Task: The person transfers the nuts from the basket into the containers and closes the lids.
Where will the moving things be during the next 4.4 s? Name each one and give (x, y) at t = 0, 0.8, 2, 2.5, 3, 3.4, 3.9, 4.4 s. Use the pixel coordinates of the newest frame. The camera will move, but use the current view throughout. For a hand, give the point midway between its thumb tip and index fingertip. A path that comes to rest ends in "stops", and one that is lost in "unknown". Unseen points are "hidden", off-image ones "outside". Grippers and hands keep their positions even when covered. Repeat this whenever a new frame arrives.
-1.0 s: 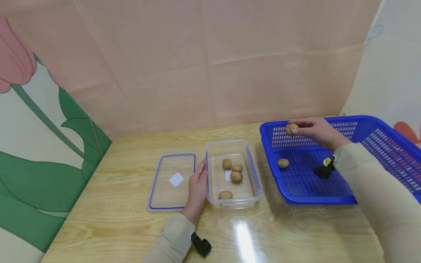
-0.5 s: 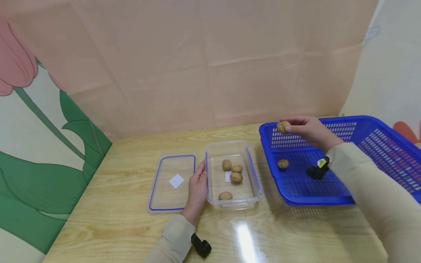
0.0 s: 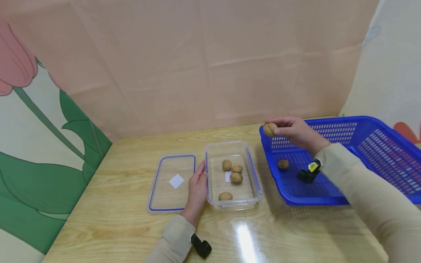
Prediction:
walnut: (270, 129) (247, 137) (221, 170) stops
right hand: (277, 127) (255, 134) (239, 144) (246, 141) (258, 138) (270, 135) (283, 140) (289, 153)

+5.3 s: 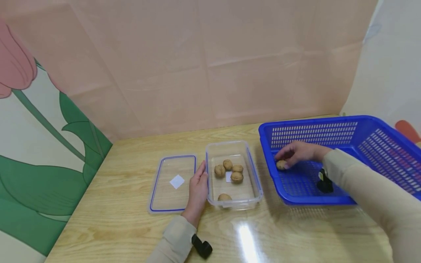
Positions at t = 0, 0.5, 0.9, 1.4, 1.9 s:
walnut: (282, 165) (281, 163) (279, 152) (278, 138) hidden
right hand: (289, 164) (288, 162) (286, 152) (286, 136) unknown

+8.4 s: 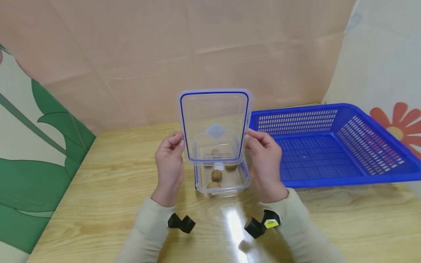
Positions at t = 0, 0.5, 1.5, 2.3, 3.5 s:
clear lid with blue seal: (215, 127) (218, 132) (216, 161) (219, 160) hidden
left hand: (190, 139) (188, 139) (197, 164) (202, 165) unknown
right hand: (255, 134) (262, 135) (248, 160) (249, 160) unknown

